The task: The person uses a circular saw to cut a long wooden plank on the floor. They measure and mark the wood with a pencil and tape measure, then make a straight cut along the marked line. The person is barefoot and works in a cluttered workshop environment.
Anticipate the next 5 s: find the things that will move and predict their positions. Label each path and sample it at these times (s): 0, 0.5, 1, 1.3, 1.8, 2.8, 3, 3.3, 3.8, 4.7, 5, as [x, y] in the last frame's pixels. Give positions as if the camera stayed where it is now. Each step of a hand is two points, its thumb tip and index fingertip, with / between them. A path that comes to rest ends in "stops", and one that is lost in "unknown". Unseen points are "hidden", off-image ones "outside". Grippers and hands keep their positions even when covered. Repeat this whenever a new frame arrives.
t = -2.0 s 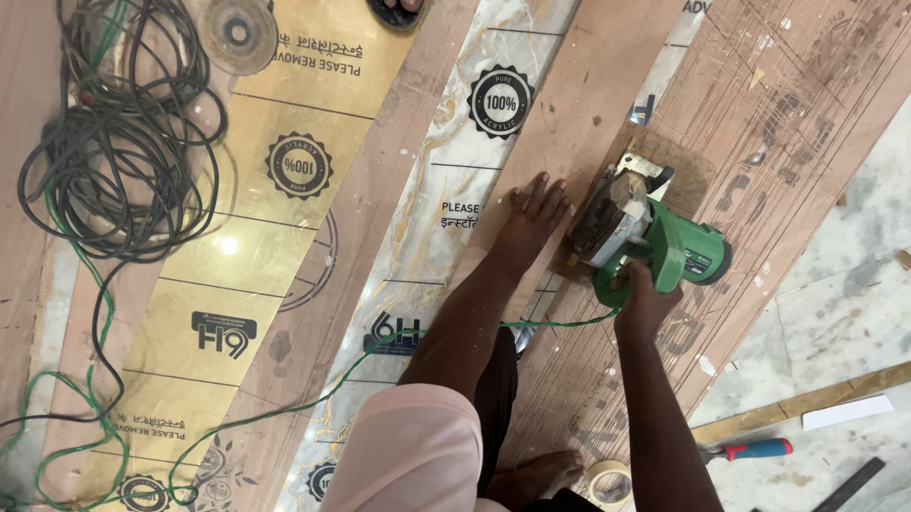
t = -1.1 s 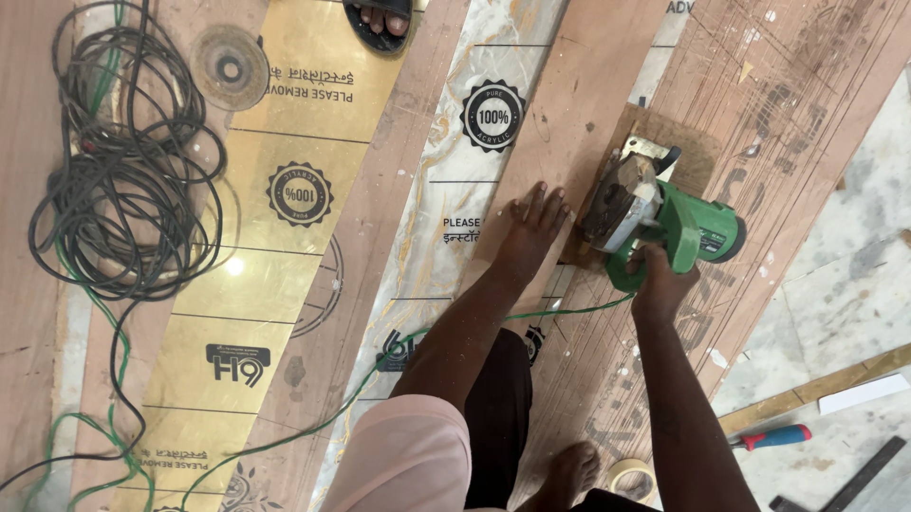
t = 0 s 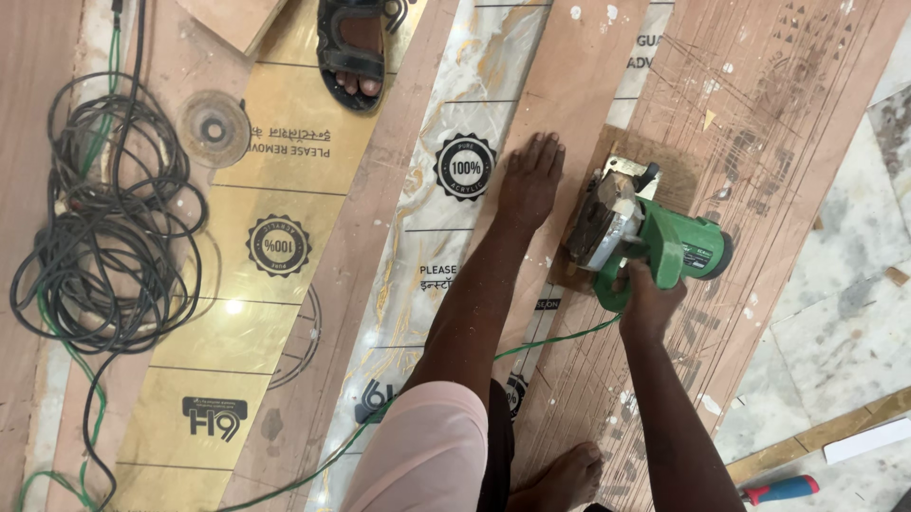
green circular saw with wooden base: [641, 228] [646, 219] [651, 204] [656, 198] [661, 187] [672, 166] [673, 160] [677, 153] [682, 137] [688, 120] [692, 113]
left hand: [564, 169]/[564, 135] [559, 162]/[568, 131] [566, 156]/[574, 125] [565, 158]/[574, 125] [568, 149]/[573, 133] [592, 80]/[597, 51] [584, 91]/[596, 49] [588, 88]/[596, 52] [591, 86]/[598, 53] [589, 89]/[596, 56] [599, 81]/[592, 74]
right hand: [633, 263]/[638, 255] [638, 250]/[641, 245] [645, 238]/[647, 235] [649, 229]/[652, 225] [655, 221]/[657, 216] [658, 199]/[656, 198] [659, 192]/[659, 191] [662, 185]/[662, 184] [672, 169]/[673, 166] [680, 147]/[685, 136] [681, 144]/[685, 135]

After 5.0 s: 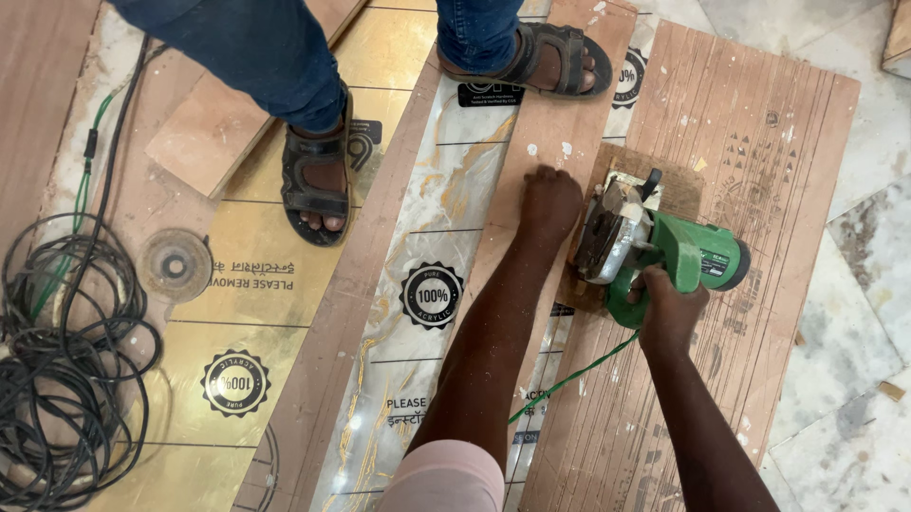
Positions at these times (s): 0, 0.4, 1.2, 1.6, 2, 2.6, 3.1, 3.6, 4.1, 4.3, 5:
green circular saw with wooden base: [653, 242] [659, 236] [663, 223] [665, 210] [668, 199] [671, 184] [675, 170] stops
green power cord: [567, 380] [567, 380] [567, 380] [567, 380] [567, 380] [567, 380] [567, 380] [567, 380] [567, 380] [567, 380] [492, 409]
left hand: [564, 199]/[558, 190] [565, 166]/[571, 138] [580, 156]/[581, 118] [583, 156]/[583, 122] [585, 155]/[583, 116] [585, 150]/[585, 119] [586, 146]/[585, 119] [585, 146]/[584, 117] [585, 147]/[589, 106] [537, 333]/[542, 294] [336, 496]/[321, 482]
right hand: [647, 271]/[650, 262] [647, 268]/[646, 267] [651, 254]/[649, 254] [656, 242]/[657, 241] [663, 232]/[660, 230] [669, 218]/[668, 215] [674, 199]/[674, 196] [675, 193]/[675, 191] [672, 189]/[675, 185] stops

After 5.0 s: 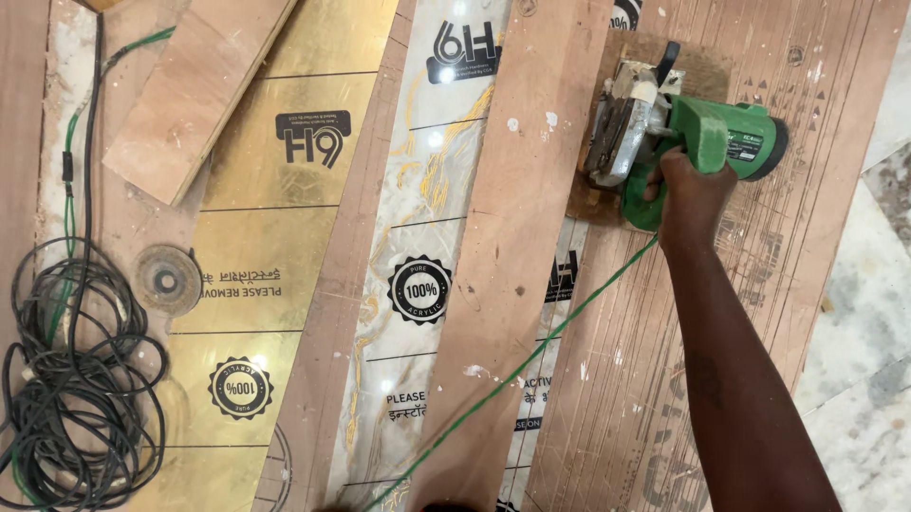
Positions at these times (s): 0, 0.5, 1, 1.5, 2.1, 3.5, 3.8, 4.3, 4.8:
green circular saw with wooden base: [679, 132] [677, 133] [676, 135] [680, 131] [680, 125] [701, 31] [702, 18] [708, 2] outside
green power cord: [505, 384] [398, 313] [387, 325] [355, 326] stops
left hand: [357, 478]/[342, 466] [247, 480]/[242, 466] [314, 311]/[309, 317] [575, 78]/[575, 30] [578, 70]/[574, 24] stops
right hand: [666, 155]/[671, 149] [670, 153]/[678, 144] [670, 157]/[678, 142] [668, 159]/[671, 156] [673, 168]/[678, 163] [702, 62]/[706, 53] [707, 52]/[707, 41] [713, 36]/[717, 19] [723, 26]/[729, 1]

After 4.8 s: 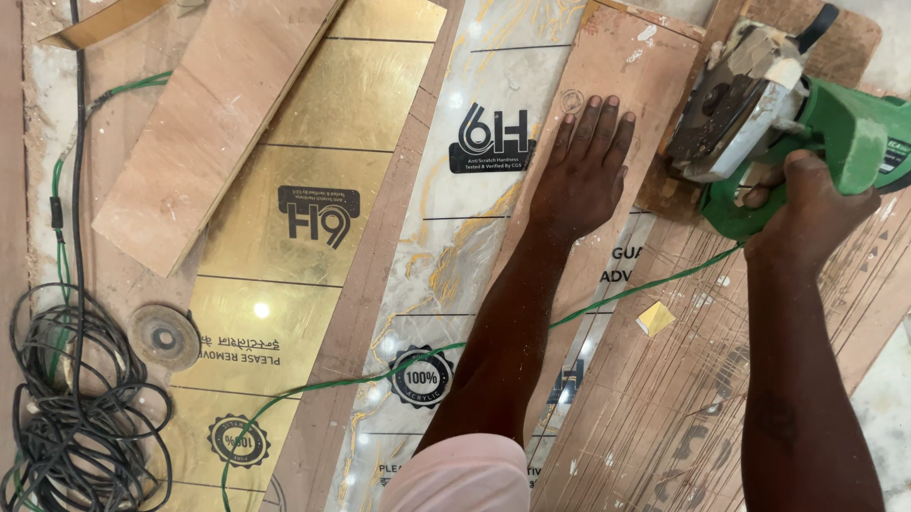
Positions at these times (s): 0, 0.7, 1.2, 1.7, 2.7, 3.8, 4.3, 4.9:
green circular saw with wooden base: [790, 117] [795, 93] [797, 82] [805, 68] [811, 52] [851, 419] [770, 506] outside
green power cord: [353, 380] [353, 380] [353, 380] [353, 380] [353, 380] [353, 380] [353, 380] [400, 503]
left hand: [622, 167]/[627, 113] [622, 169]/[626, 114] [623, 169]/[626, 114] [622, 171]/[625, 116] [622, 173]/[625, 115] [607, 150]/[609, 109] [566, 248]/[577, 205] outside
right hand: [794, 163]/[809, 133] [808, 139]/[817, 114] [814, 128]/[828, 111] [822, 112]/[841, 96] [830, 93]/[832, 77] outside outside outside

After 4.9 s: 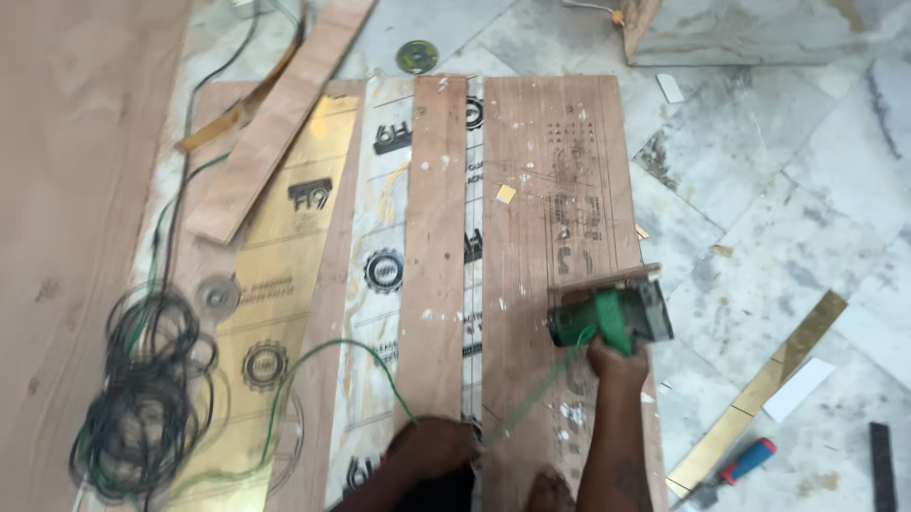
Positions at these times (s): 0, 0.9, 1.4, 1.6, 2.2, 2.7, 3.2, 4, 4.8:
green circular saw with wooden base: [609, 313] outside outside outside outside outside outside outside outside
green power cord: [391, 381] outside outside hidden hidden outside outside outside outside
left hand: [482, 450]/[465, 448] outside unknown
right hand: [639, 333]/[636, 318] outside outside unknown

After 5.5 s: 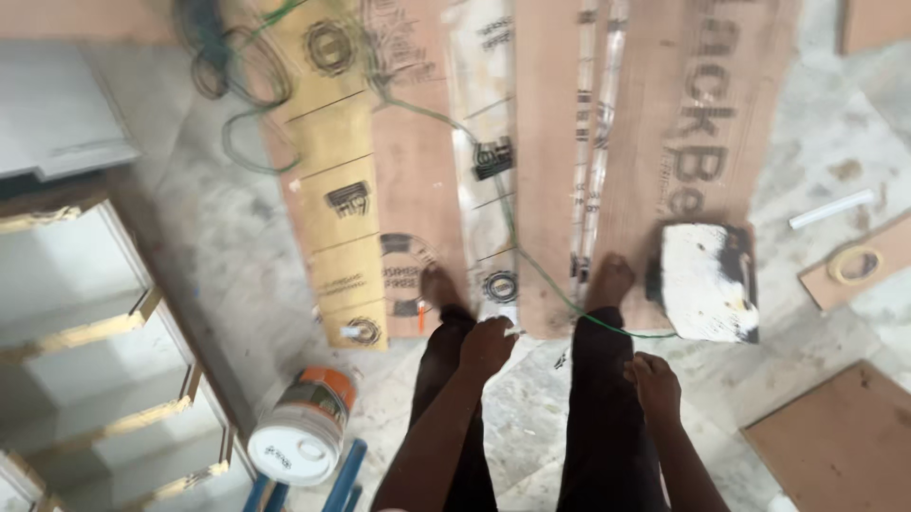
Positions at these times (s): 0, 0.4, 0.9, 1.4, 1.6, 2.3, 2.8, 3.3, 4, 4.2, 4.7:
green power cord: [512, 235] [512, 235] [512, 235] [396, 77] [413, 61] [554, 13] [486, 126] [445, 148] [408, 169] [395, 167] [267, 226]
blue angle grinder with sanding disc: [208, 28] [208, 28] [208, 28] [214, 10] [217, 2] [317, 85] [302, 115] [323, 120] [317, 107] [319, 141] [381, 153]
thin offcut strip of laminate: [514, 329] [390, 283] [264, 28] [264, 28] hidden hidden hidden hidden hidden hidden hidden
left hand: [517, 337]/[509, 328] [315, 306]/[304, 305] [217, 44]/[191, 23] unknown
right hand: [639, 360]/[634, 357] [403, 314]/[406, 302] [310, 94]/[316, 78] [283, 11]/outside outside outside [247, 47]/[231, 40] [168, 62]/[141, 65] [269, 110]/[272, 102] [255, 76]/[260, 71] [72, 40]/[60, 33]

